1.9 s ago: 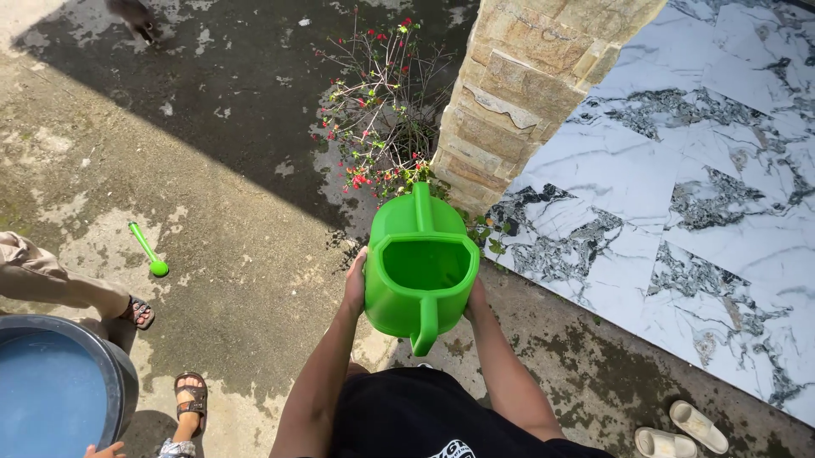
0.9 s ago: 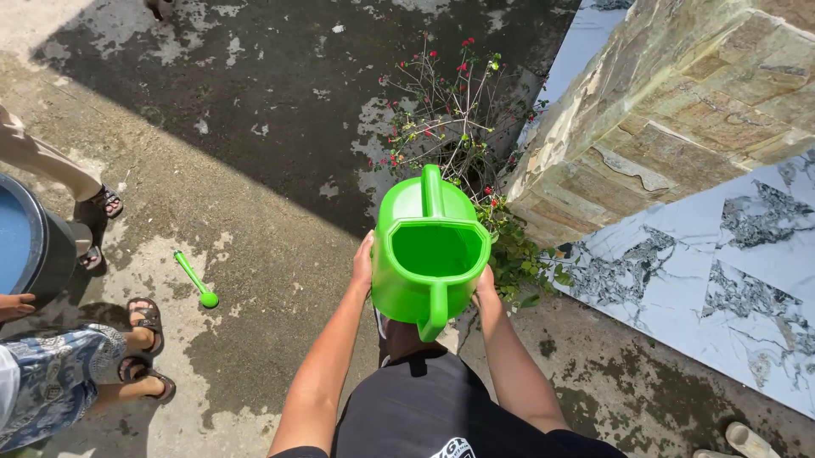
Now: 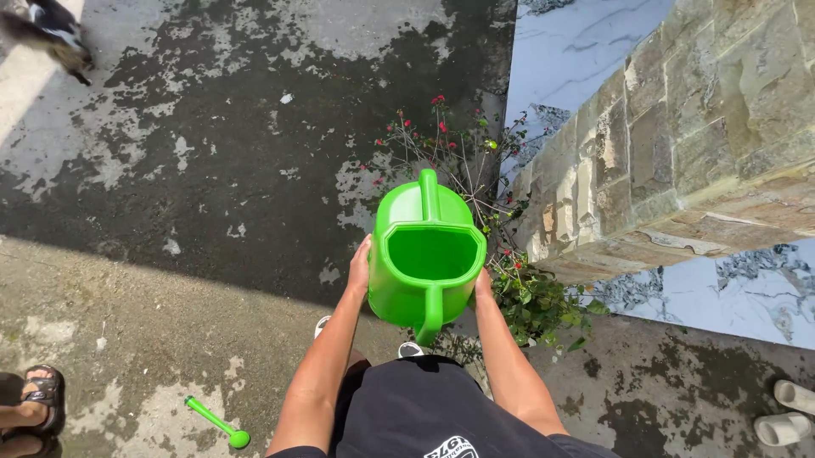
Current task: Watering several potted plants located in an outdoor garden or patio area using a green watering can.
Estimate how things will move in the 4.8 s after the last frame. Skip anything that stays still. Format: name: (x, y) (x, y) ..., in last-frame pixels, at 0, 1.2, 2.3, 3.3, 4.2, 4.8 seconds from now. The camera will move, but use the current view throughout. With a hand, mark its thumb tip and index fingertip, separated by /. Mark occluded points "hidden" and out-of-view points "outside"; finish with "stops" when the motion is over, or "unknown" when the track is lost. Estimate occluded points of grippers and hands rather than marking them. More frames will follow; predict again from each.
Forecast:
green watering can: (427, 256) (407, 232) (416, 224) (422, 227) (425, 229) (419, 220)
left hand: (368, 239)/(373, 231) (367, 190)/(379, 189) (377, 182)/(388, 182) (382, 182)/(393, 182) (388, 181)/(400, 180) (385, 173)/(398, 174)
right hand: (470, 253)/(458, 254) (443, 247)/(431, 233) (454, 238)/(439, 225) (459, 244)/(447, 234) (464, 248)/(453, 235) (451, 235)/(441, 223)

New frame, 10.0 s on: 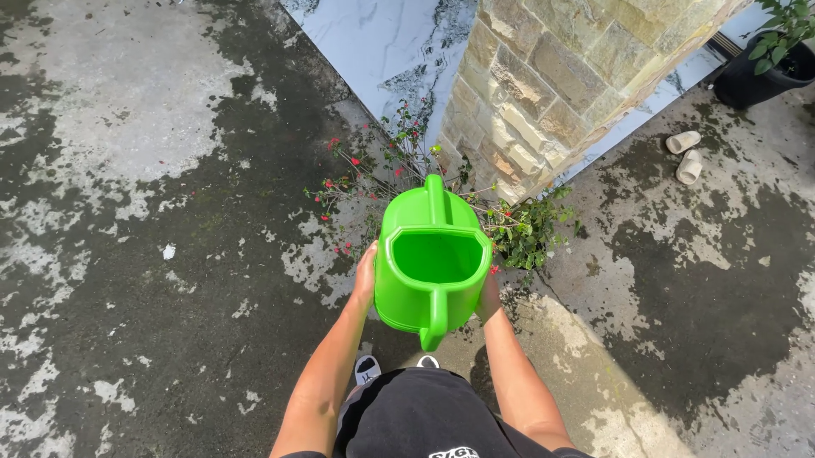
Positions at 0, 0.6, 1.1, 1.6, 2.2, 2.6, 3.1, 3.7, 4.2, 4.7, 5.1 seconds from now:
green watering can: (433, 261) (434, 260) (435, 263) (448, 271) (505, 297) (560, 317) (566, 311) (564, 297) (601, 272) (622, 286) (632, 285)
left hand: (373, 244)/(380, 237) (373, 246)/(379, 238) (377, 243)/(384, 235) (390, 248)/(397, 240) (451, 278)/(459, 269) (505, 300)/(507, 290) (513, 292)/(512, 283) (515, 277)/(518, 270) (557, 267)/(554, 257) (585, 290)/(580, 276) (589, 287)/(575, 277)
right hand: (478, 255)/(460, 251) (477, 253)/(458, 249) (476, 259)/(455, 251) (490, 267)/(471, 261) (562, 294)/(536, 289) (618, 310)/(592, 303) (619, 306)/(595, 302) (615, 292)/(591, 290) (649, 259)/(628, 259) (661, 263)/(638, 264) (674, 265)/(649, 264)

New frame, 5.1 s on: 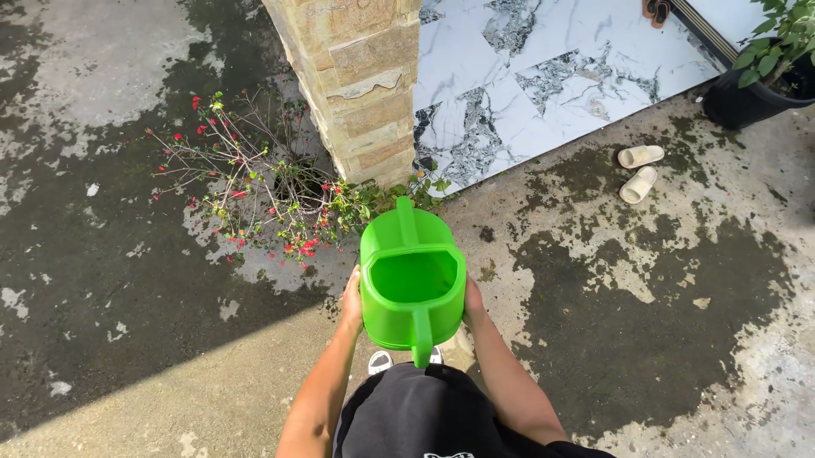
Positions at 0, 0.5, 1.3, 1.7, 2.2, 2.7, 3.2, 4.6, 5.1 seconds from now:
left hand: (355, 270)/(360, 260) (360, 268)/(369, 259) (355, 272)/(367, 263) (354, 276)/(365, 265) (360, 269)/(370, 260) (357, 263)/(369, 256) (355, 259)/(366, 252) (351, 254)/(363, 245) (348, 257)/(360, 248)
right hand: (463, 266)/(445, 263) (468, 272)/(451, 271) (462, 278)/(451, 274) (461, 283)/(451, 277) (469, 280)/(455, 276) (468, 274)/(452, 274) (464, 270)/(448, 270) (462, 259)/(444, 263) (461, 260)/(443, 263)

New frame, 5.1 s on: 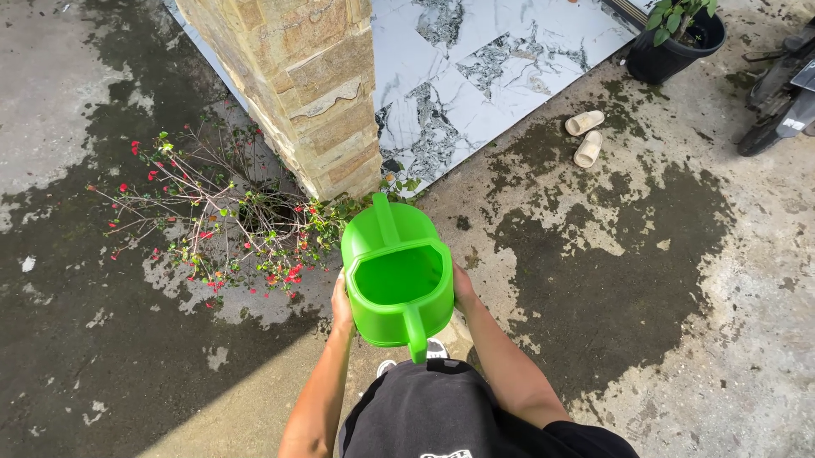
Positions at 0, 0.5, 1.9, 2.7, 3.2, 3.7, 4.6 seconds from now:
green watering can: (397, 275) (394, 279) (392, 273) (398, 275) (383, 282) (376, 293) (389, 292)
left hand: (339, 274)/(347, 262) (333, 282)/(342, 270) (330, 276)/(335, 265) (336, 278)/(344, 267) (322, 291)/(328, 279) (313, 302)/(320, 290) (327, 300)/(333, 288)
right hand: (450, 253)/(433, 259) (444, 255)/(427, 259) (440, 250)/(425, 250) (445, 254)/(431, 256) (429, 259)/(415, 260) (423, 266)/(407, 270) (439, 267)/(422, 272)

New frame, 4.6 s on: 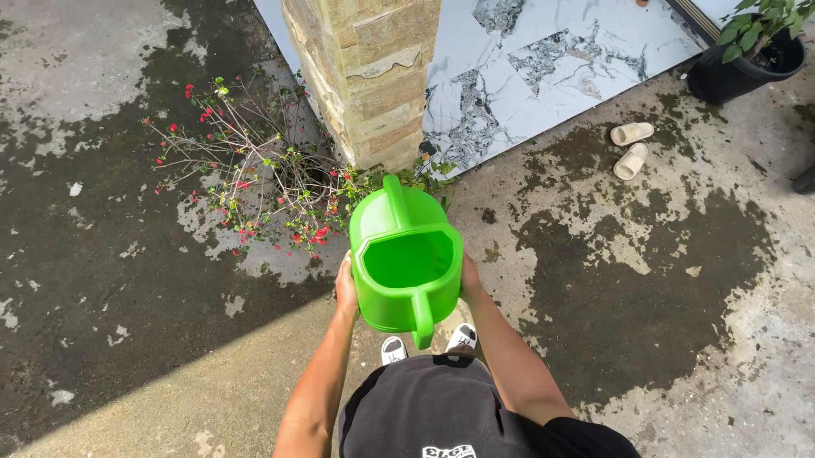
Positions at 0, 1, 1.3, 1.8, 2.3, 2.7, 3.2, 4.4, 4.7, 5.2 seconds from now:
green watering can: (406, 260) (536, 255) (585, 272) (618, 263) (645, 223) (678, 175) (728, 132) outside outside outside
left hand: (346, 256)/(353, 247) (491, 216)/(497, 214) (553, 223)/(559, 224) (587, 214)/(590, 218) (617, 175)/(622, 177) (651, 128)/(656, 133) (701, 87)/(703, 95) (811, 11)/(814, 19) outside outside
right hand: (459, 244)/(442, 246) (586, 269)/(570, 262) (636, 302)/(617, 291) (675, 295)/(650, 284) (695, 251)/(677, 243) (724, 201)/(706, 197) (772, 154)/(758, 152) outside outside outside

